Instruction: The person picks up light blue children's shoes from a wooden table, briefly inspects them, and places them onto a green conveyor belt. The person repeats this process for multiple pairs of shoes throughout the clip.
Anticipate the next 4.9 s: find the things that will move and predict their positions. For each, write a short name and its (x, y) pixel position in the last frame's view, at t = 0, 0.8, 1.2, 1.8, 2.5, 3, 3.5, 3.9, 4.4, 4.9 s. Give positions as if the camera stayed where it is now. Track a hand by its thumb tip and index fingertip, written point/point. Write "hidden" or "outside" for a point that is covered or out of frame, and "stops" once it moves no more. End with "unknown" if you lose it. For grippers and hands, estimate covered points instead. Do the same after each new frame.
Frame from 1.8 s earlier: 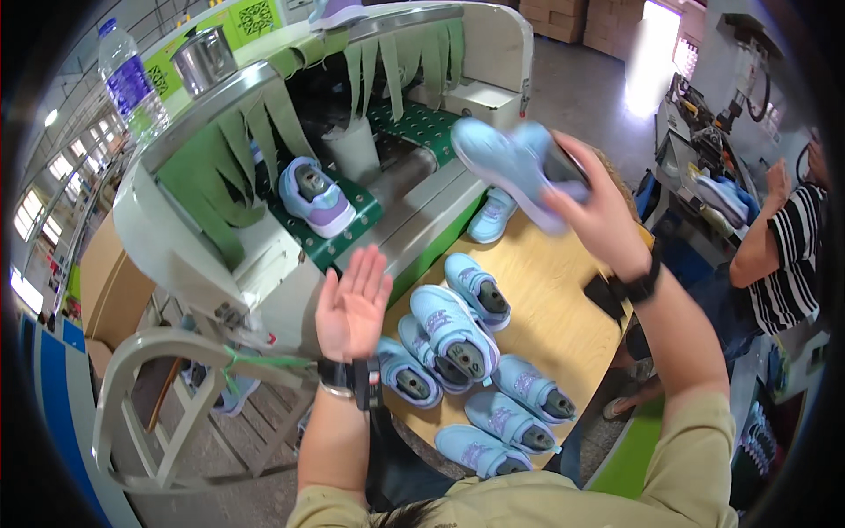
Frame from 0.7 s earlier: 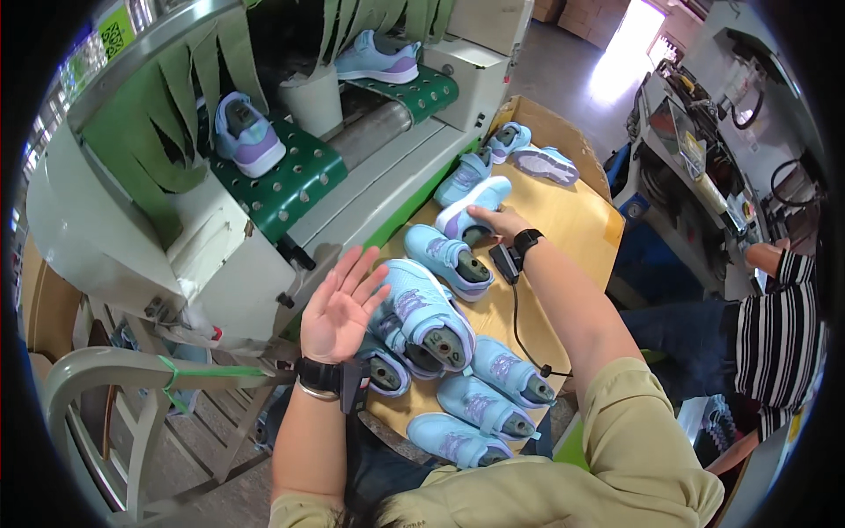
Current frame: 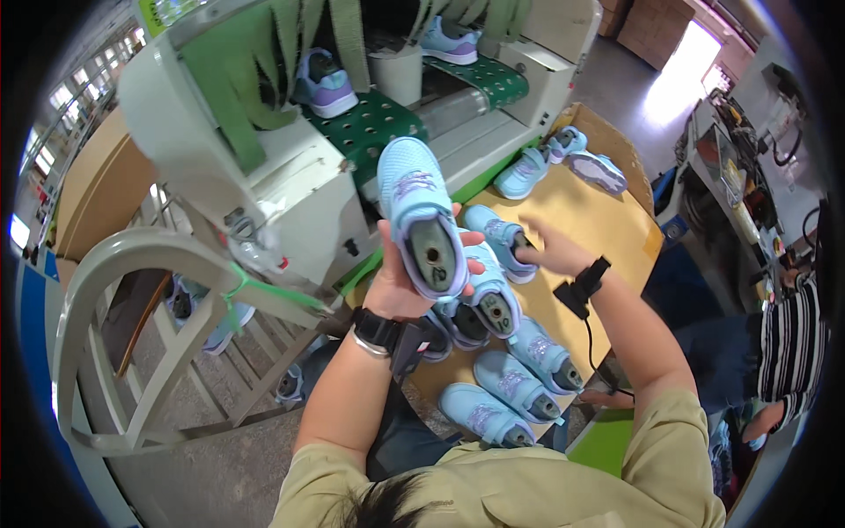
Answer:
light blue children's shoe: (422, 218) (370, 116) (334, 81) (334, 81) (334, 81) (334, 81) (334, 81) (334, 81) hidden hidden
light blue children's shoe: (502, 242) (495, 53) (452, 43) (452, 43) (452, 43) (452, 43) hidden hidden hidden hidden
light blue children's shoe: (522, 174) (522, 174) (520, 174) (492, 197) (417, 178) (414, 139) (401, 116) (389, 108) stops
light blue children's shoe: (544, 354) (544, 354) (544, 354) (544, 354) (550, 349) (612, 285) (489, 54) stops
light blue children's shoe: hidden hidden hidden hidden (575, 173) (575, 173) (575, 173) (569, 196) (586, 320) (556, 346)
left hand: (372, 223)/(455, 210) (367, 146)/(406, 131) (365, 153)/(411, 146) (514, 279)/(475, 201) (358, 189)/(426, 165) (369, 174)/(426, 152) (358, 170)/(400, 157) (380, 181)/(409, 164) (480, 243)/(494, 221) (461, 240)/(474, 221)
right hand: (519, 255)/(521, 217) (512, 69)/(533, 46) (535, 169)/(539, 144) (544, 204)/(550, 214) (563, 381)/(573, 335) (619, 313)/(632, 286) (485, 78)/(513, 50) (558, 216)/(579, 194) (611, 325)/(591, 310) (577, 352)/(563, 338)

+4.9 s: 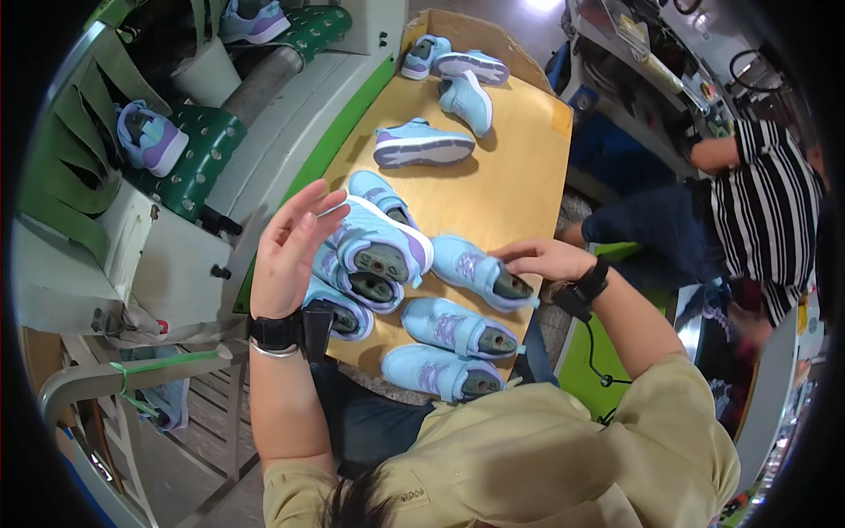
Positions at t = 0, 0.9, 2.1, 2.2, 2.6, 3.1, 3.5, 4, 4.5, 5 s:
light blue children's shoe: (467, 102) (467, 102) (500, 227) (498, 230) (502, 200) (193, 104) (132, 142) stops
light blue children's shoe: (422, 144) (416, 206) (297, 205) (302, 207) (281, 205) (269, 209) (267, 209) outside (239, 25) (239, 25)
light blue children's shoe: hidden hidden hidden hidden hidden (281, 155) (281, 155) (281, 155) (437, 134) (503, 202)
left hand: (308, 214)/(322, 184) (288, 208)/(405, 199) (242, 232)/(311, 188) (246, 232)/(314, 187) (237, 236)/(299, 189) (241, 234)/(292, 189) (252, 220)/(288, 185) (230, 221)/(281, 165) (216, 222)/(272, 171) (220, 224)/(277, 177)
right hand: (510, 269)/(490, 258) (443, 172)/(427, 115) (505, 229)/(506, 197) (505, 255)/(518, 211) (523, 238)/(534, 194) (258, 103)/(282, 39) (222, 190)/(228, 103) (288, 2)/outside (422, 184)/(425, 140) (516, 229)/(521, 185)

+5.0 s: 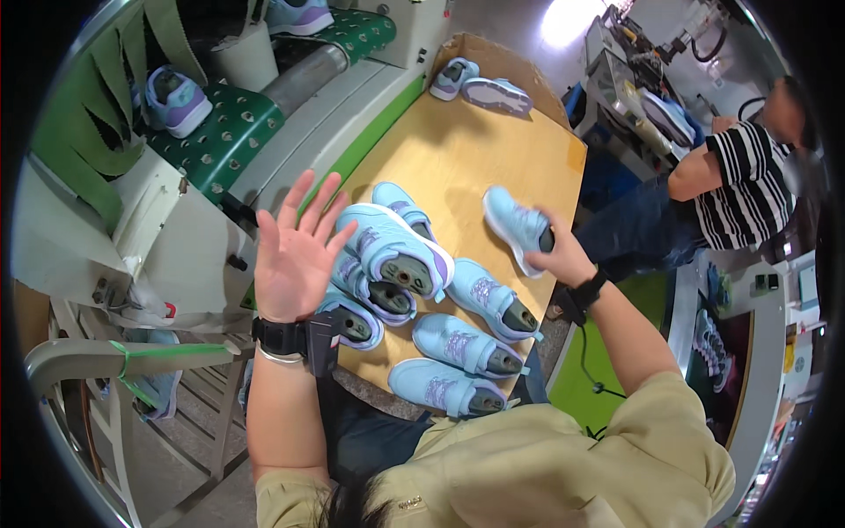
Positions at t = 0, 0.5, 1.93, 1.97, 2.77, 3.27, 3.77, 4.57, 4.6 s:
light blue children's shoe: (518, 230) (511, 273) (515, 270) (513, 270) (306, 10) (285, 9) stops
light blue children's shoe: hidden (418, 112) (273, 131) (252, 128) (156, 97) stops
light blue children's shoe: hidden hidden hidden hidden hidden hidden (395, 140) (439, 141) (440, 142)
left hand: (252, 211)/(312, 174) (250, 209)/(307, 177) (232, 178)/(273, 141) (217, 174)/(255, 137) (227, 201)/(243, 161) (278, 206)/(295, 177) (285, 208)/(302, 185) (273, 213)/(295, 188) (273, 213)/(295, 188)
right hand: (528, 256)/(537, 214) (542, 233)/(546, 222) (535, 296)/(540, 255) (531, 301)/(538, 257) (350, 47)/outside (519, 275)/(510, 256) (514, 208)/(516, 185) (449, 177)/(464, 133) (446, 177)/(466, 133)

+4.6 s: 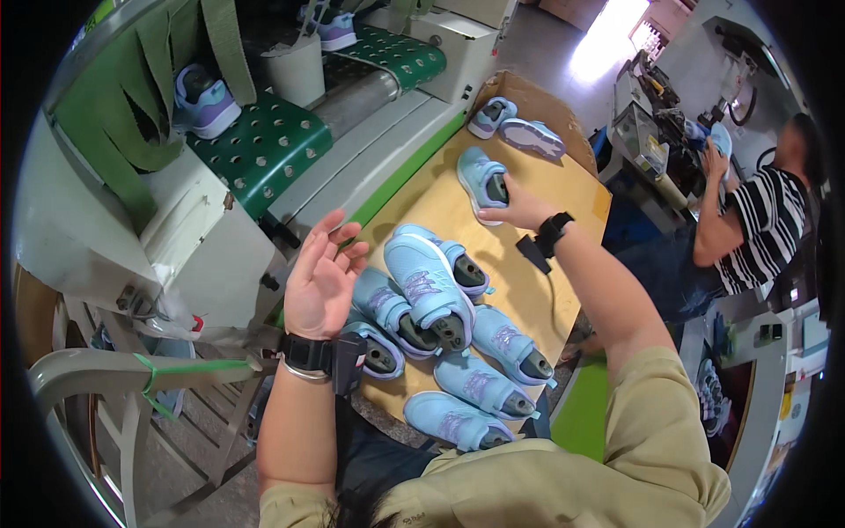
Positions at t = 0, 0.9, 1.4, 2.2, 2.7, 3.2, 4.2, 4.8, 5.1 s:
light blue children's shoe: (483, 183) (349, 189) (273, 140) (256, 98) (256, 98) (256, 98) (256, 98) hidden hidden
light blue children's shoe: (428, 289) (440, 288) (473, 238) (375, 27) (375, 27) (375, 27) (375, 27) hidden hidden
light blue children's shoe: hidden hidden (499, 191) (410, 204) (447, 187) (513, 220) (456, 242) stops
light blue children's shoe: (531, 137) (531, 137) (531, 137) (531, 137) (531, 137) (531, 137) (539, 162) (435, 213) (273, 138)
left hand: (316, 236)/(339, 212) (305, 210)/(384, 175) (271, 194)/(304, 163) (325, 213)/(346, 187) (356, 231)/(370, 213) (390, 241)/(401, 233) (451, 310)/(430, 260) (393, 250)/(428, 219) (264, 173)/(304, 142)
right hand: (482, 217)/(503, 174) (454, 343)/(458, 256) (527, 280)/(534, 200) (427, 217)/(411, 166) (472, 199)/(456, 160) (505, 215)/(519, 196) (546, 184)/(559, 160) (502, 237)/(489, 183) (465, 278)/(462, 224)

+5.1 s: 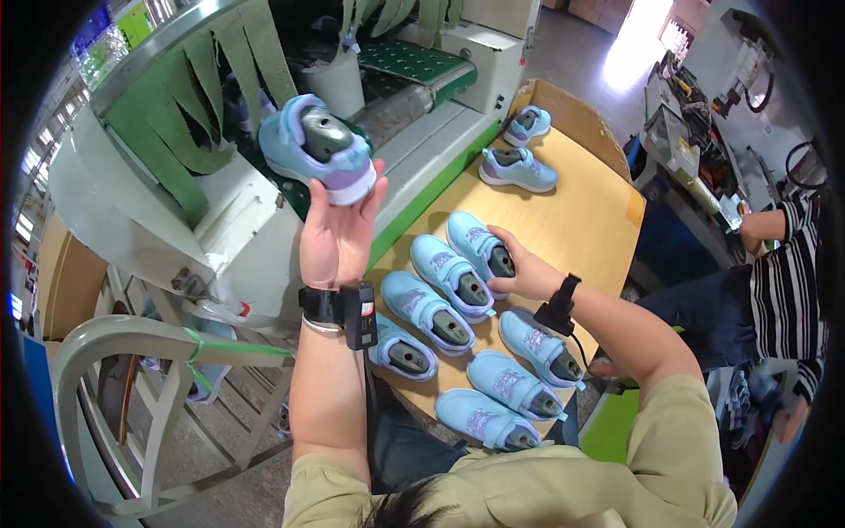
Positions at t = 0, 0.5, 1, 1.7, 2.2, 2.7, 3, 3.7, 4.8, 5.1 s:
light blue children's shoe: (481, 251) (431, 26) (372, 53) (372, 53) (372, 53) hidden hidden hidden hidden hidden
light blue children's shoe: (452, 275) (452, 275) (452, 275) (452, 275) (461, 267) (406, 51) (387, 47) stops
light blue children's shoe: (317, 148) (257, 107) (257, 107) (257, 107) (257, 107) (257, 107) (257, 107) hidden hidden hidden
light blue children's shoe: (518, 169) (518, 169) (494, 190) (419, 203) (325, 169) (327, 152) (312, 149) (278, 119) stops
light blue children's shoe: hidden hidden hidden hidden (606, 186) (606, 186) (606, 186) (569, 244) (422, 257) (449, 264)
light blue children's shoe: hidden hidden hidden hidden (562, 159) (562, 159) (562, 159) (562, 159) (509, 237) (366, 180)
left hand: (309, 179)/(344, 152) (356, 212)/(390, 183) (382, 226)/(401, 200) (408, 238)/(448, 215) (329, 201)/(358, 177) (324, 212)/(355, 199) (314, 215)/(338, 189) (388, 231)/(400, 207) (453, 265)/(473, 244) (338, 222)/(390, 188)
right hand: (494, 282)/(491, 231) (450, 48)/(460, 3) (506, 158)/(503, 169) (519, 194)/(521, 145) (484, 265)/(484, 234) (441, 68)/(439, 36) (479, 124)/(490, 95) (546, 255)/(559, 223) (532, 165)/(519, 166) (466, 269)/(454, 225)

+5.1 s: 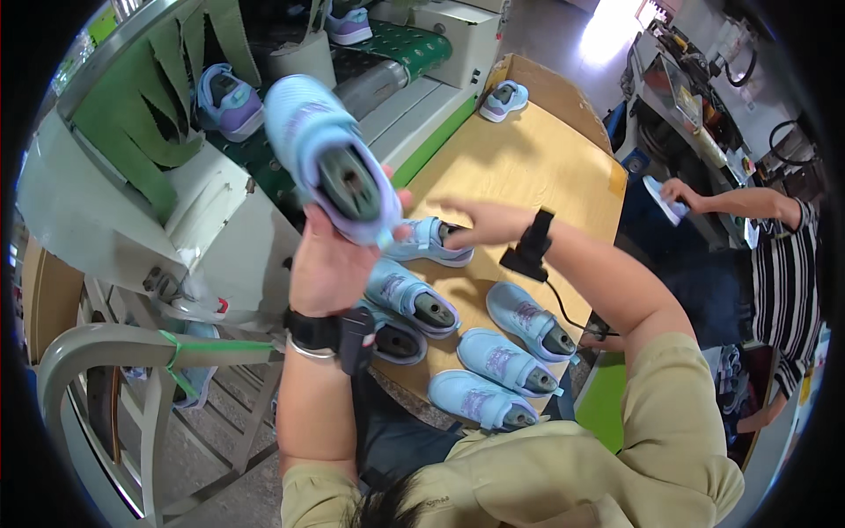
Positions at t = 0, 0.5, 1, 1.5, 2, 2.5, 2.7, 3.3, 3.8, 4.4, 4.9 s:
light blue children's shoe: (529, 321) (529, 321) (529, 321) (529, 321) (529, 321) (527, 317) (528, 314) (433, 32) (375, 31) stops
light blue children's shoe: (429, 240) (416, 63) (345, 12) (345, 12) (345, 12) (345, 12) (345, 12) (345, 12) hidden hidden hidden
light blue children's shoe: (333, 158) (285, 139) (271, 135) (232, 116) (232, 116) (232, 116) (232, 116) (232, 116) (232, 116) hidden hidden
light blue children's shoe: hidden hidden (498, 159) (544, 179) (378, 183) (320, 161) (309, 158) (290, 148) (277, 132) (243, 115) (243, 115)
light blue children's shoe: hidden hidden hidden hidden hidden hidden hidden (438, 174) (483, 250) (507, 295) (512, 232)
left hand: (305, 205)/(359, 164) (277, 193)/(311, 165) (296, 197)/(306, 163) (323, 201)/(346, 163) (340, 204)/(410, 185) (318, 201)/(344, 161) (322, 205)/(342, 171) (305, 203)/(332, 188) (308, 200)/(315, 167) (341, 207)/(359, 179) (477, 266)/(471, 244)
right hand: (449, 245)/(433, 200) (461, 80)/(480, 36) (465, 82)/(473, 60) (530, 180)/(561, 166) (562, 258)/(557, 185) (537, 348)/(555, 306) (536, 348)/(556, 308) (456, 46)/(481, 15) (477, 208)/(484, 202) (539, 311)/(548, 300) (535, 277)/(573, 256)

